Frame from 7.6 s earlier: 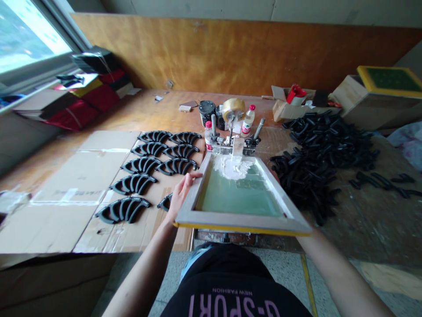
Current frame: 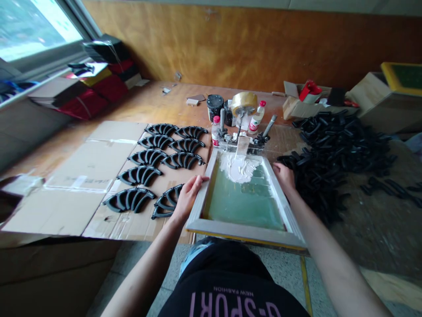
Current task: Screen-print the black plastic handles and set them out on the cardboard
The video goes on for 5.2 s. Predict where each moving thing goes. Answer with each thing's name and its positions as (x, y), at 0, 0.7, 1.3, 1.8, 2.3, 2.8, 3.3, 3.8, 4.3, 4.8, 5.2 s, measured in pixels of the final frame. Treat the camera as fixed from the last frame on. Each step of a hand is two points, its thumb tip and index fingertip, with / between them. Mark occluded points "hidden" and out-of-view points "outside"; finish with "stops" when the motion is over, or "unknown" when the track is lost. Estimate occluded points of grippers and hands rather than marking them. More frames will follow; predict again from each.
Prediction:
screen-printing frame with green mesh: (243, 189) (236, 194) (239, 195) (197, 144) stops
small wooden squeegee: (243, 146) (238, 182) (242, 149) (243, 138) stops
black plastic handle: (186, 191) (186, 191) (186, 191) (186, 191) (186, 191) (185, 188) (185, 187) (186, 186) (188, 175) (192, 178) (192, 178)
black plastic handle: (178, 194) (178, 194) (178, 194) (178, 194) (178, 194) (178, 194) (177, 191) (178, 189) (181, 175) (186, 178) (186, 178)
black plastic handle: (171, 197) (171, 197) (171, 197) (171, 197) (171, 197) (171, 197) (171, 197) (171, 194) (173, 176) (179, 177) (179, 177)
black plastic handle: (164, 203) (164, 203) (164, 203) (164, 203) (164, 203) (164, 203) (161, 203) (163, 199) (166, 176) (171, 177) (171, 177)
black plastic handle: (159, 211) (159, 211) (159, 211) (159, 211) (159, 211) (159, 211) (155, 211) (156, 206) (160, 178) stops
black plastic handle: hidden hidden hidden (240, 179) (179, 213) (159, 229) (159, 229) (159, 229) (159, 229) (159, 229) (180, 203)
left hand: (202, 178)/(208, 179) (208, 193)/(207, 186) (203, 184)/(207, 181) (198, 148)/(208, 149) (174, 210)/(183, 217) (162, 222)/(166, 225) (166, 210)/(166, 212) (168, 207)/(167, 209) (169, 186)/(166, 183) (172, 224)/(172, 221) (182, 218)/(181, 218)
right hand: (274, 164)/(272, 159) (240, 183)/(239, 185) (244, 151)/(244, 138) (249, 182)/(247, 176) (188, 210)/(186, 204) (177, 202)/(181, 194) (180, 197)/(182, 194) (180, 198)/(183, 194) (181, 187)/(184, 179) (255, 188)/(251, 187) (298, 224)/(294, 216)

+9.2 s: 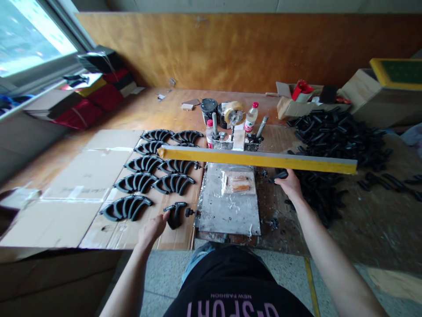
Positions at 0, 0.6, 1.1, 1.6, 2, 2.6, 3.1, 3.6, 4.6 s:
screen-printing frame with green mesh: (249, 158) (241, 176) (233, 198) (232, 199) (233, 198) (248, 156) (248, 156) (248, 156) (233, 198)
small wooden squeegee: (239, 138) (239, 138) (237, 162) (233, 179) (237, 155) (239, 138) (239, 138) (239, 138) (237, 159)
black plastic handle: (280, 175) hidden hidden hidden hidden (233, 180) (159, 221) (163, 221) (163, 221)
black plastic handle: hidden hidden hidden hidden hidden hidden (292, 183) (256, 175) hidden
right hand: (273, 179)/(274, 170) (242, 187)/(239, 181) (236, 164)/(234, 160) (236, 182)/(233, 184) (236, 161)/(235, 149) (236, 186)/(235, 183) (285, 176)/(288, 170) (257, 178)/(254, 173) (236, 163)/(234, 157)

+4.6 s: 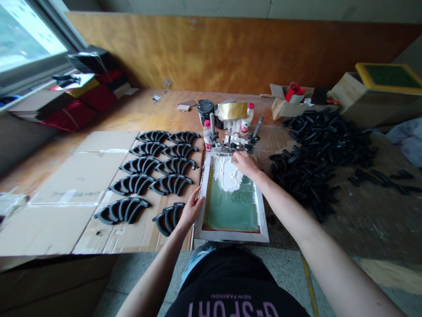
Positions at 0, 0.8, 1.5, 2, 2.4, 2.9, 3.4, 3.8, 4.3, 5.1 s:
screen-printing frame with green mesh: (232, 196) (232, 197) (245, 154) (245, 154) (245, 154) (245, 153) (233, 196) (232, 197) (233, 199) (252, 142)
small wooden squeegee: (235, 158) (231, 167) (235, 138) (235, 138) (235, 138) (235, 138) (235, 138) (233, 183) (232, 181) (235, 136)
black plastic handle: hidden hidden (231, 178) (207, 192) (184, 206) (151, 226) stops
black plastic handle: hidden hidden hidden (282, 179) (254, 170) (230, 180) hidden hidden hidden (232, 180)
left hand: (203, 197)/(200, 189) (203, 194)/(200, 186) (212, 176)/(219, 178) unknown
right hand: (234, 162)/(232, 157) (230, 171)/(226, 164) (233, 186)/(233, 183) (286, 175)/(280, 175) (253, 175)/(252, 170) (232, 185)/(230, 181) (242, 159)/(241, 146) (237, 182)/(234, 184) (233, 181)/(229, 180) (239, 183)/(237, 180)

